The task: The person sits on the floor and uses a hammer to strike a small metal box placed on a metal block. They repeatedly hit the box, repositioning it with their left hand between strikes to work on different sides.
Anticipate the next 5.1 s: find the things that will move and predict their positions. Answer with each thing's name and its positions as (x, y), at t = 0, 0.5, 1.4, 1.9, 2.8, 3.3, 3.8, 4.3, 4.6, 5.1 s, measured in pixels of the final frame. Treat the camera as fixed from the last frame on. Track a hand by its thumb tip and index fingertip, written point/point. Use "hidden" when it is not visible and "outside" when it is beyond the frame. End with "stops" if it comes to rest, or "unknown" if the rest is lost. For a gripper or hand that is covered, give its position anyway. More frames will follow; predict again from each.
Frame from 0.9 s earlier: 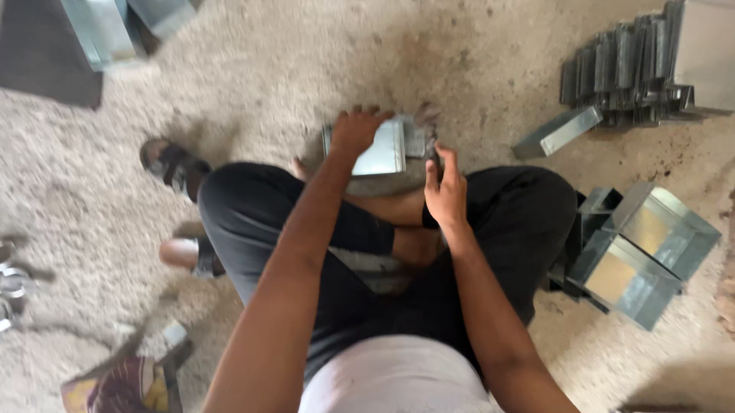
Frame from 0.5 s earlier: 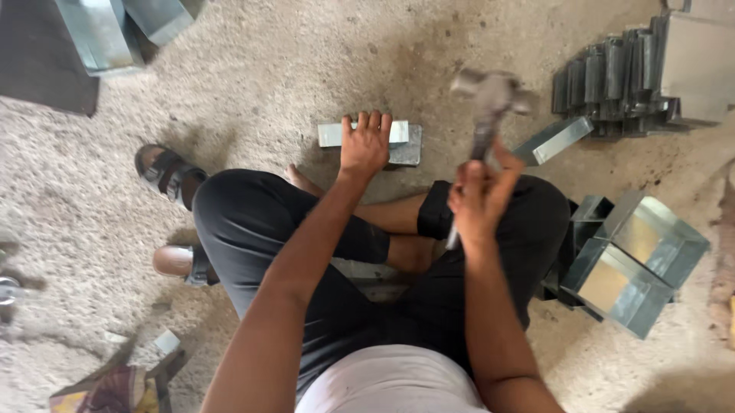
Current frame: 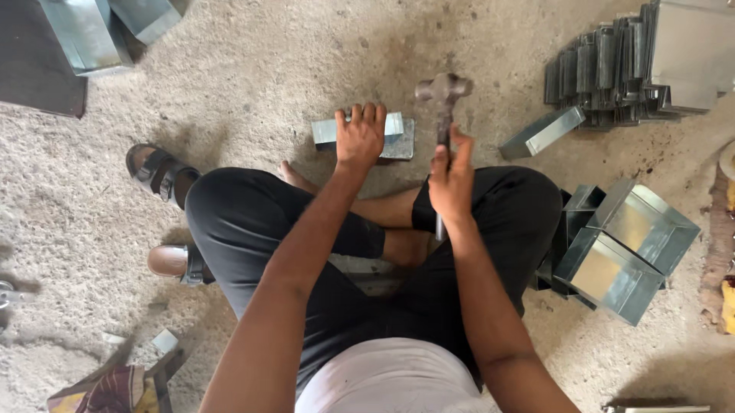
ball-peen hammer: (443, 132) (420, 165) (394, 146) (394, 145) (426, 163) (416, 154) (432, 157) (470, 159) (379, 167) (425, 167)
open sheet-metal box: (357, 130) (351, 133) (386, 132) (386, 130) (364, 151) (367, 146) (359, 136) (372, 119) (374, 117) (367, 127)
left hand: (375, 126)/(376, 113) (360, 127)/(359, 108) (365, 147)/(358, 126) (364, 144)/(356, 125) (343, 148)/(331, 118) (344, 136)/(337, 103) (394, 150)/(381, 127) (337, 124)/(343, 120) (345, 132)/(352, 131) (359, 121)/(361, 126)
right hand: (436, 148)/(446, 132) (417, 177)/(427, 164) (381, 165)/(387, 134) (391, 167)/(395, 140) (419, 169)/(430, 154) (413, 160)/(422, 146) (426, 169)/(434, 157) (451, 202)/(479, 177) (385, 196)/(388, 177) (415, 193)/(426, 169)

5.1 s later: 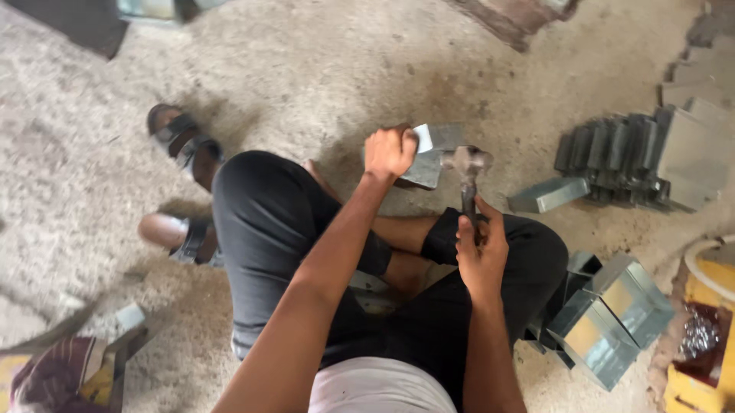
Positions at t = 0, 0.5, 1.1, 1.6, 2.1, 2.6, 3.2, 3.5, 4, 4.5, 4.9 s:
ball-peen hammer: (469, 193) (463, 192) (453, 193) (454, 193) (449, 199) (439, 208) (439, 201) (433, 198) (469, 168) (476, 181) (483, 157)
open sheet-metal box: (423, 140) (416, 137) (422, 145) (399, 111) hidden hidden outside stops
open sheet-metal box: (630, 299) (630, 299) (630, 299) (630, 299) (630, 299) (637, 286) (380, 156) (397, 159) (404, 168) (413, 137) (413, 142)
left hand: (412, 132)/(409, 137) (424, 133)/(411, 128) (377, 132)/(373, 109) (362, 120)/(345, 105) (317, 97)/(308, 81) (400, 131)/(401, 134) (368, 140)/(363, 134) (379, 140)/(384, 122) (400, 149)/(421, 140) (422, 143)/(438, 128) (429, 141)/(436, 128)
right hand: (460, 215)/(474, 195) (453, 196)/(466, 189) (441, 188)/(457, 178) (447, 200)/(464, 191) (477, 215)/(491, 203) (598, 269)/(607, 269) (430, 201)/(444, 182) (436, 190)/(444, 184) (462, 184)/(484, 161) (470, 188)/(488, 170) (494, 168)/(511, 148)

